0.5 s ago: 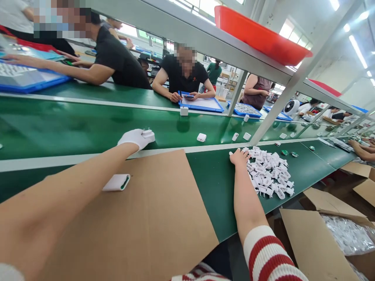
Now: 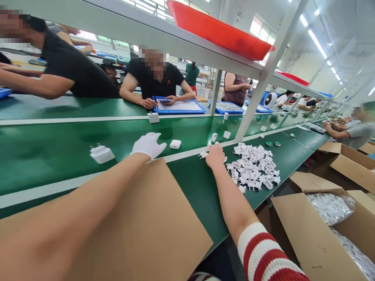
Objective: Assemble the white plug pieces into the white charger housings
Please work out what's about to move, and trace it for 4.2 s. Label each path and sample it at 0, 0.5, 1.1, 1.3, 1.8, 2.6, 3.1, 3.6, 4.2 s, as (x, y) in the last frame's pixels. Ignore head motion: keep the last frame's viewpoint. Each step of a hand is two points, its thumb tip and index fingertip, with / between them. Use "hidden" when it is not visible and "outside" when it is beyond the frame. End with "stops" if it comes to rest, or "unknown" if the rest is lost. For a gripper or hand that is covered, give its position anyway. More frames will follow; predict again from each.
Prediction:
white charger housing: (175, 144) (162, 160) (143, 184) (138, 185) (137, 185) (134, 187) (136, 188) (143, 183) hidden
white plug piece: (204, 155) (191, 163) (172, 166) (162, 172) (171, 175) (158, 177) (156, 175) (160, 174) hidden
white plug piece: hidden (223, 158) (223, 158) (223, 158) (223, 158) (223, 158) (223, 158) (223, 158) (213, 156)
left hand: (167, 144)/(161, 135) (174, 147)/(172, 141) (160, 183)/(159, 173) (159, 183)/(159, 175) (157, 181)/(158, 176) (161, 180)/(161, 178) (149, 181)/(160, 175) (158, 182)/(156, 185) unknown
right hand: (209, 155)/(209, 150) (193, 168)/(192, 161) (166, 167)/(170, 165) (155, 175)/(160, 168) (166, 177)/(166, 172) (165, 178)/(153, 178) (168, 179)/(158, 180) (166, 180)/(154, 179) (214, 159)/(213, 156)

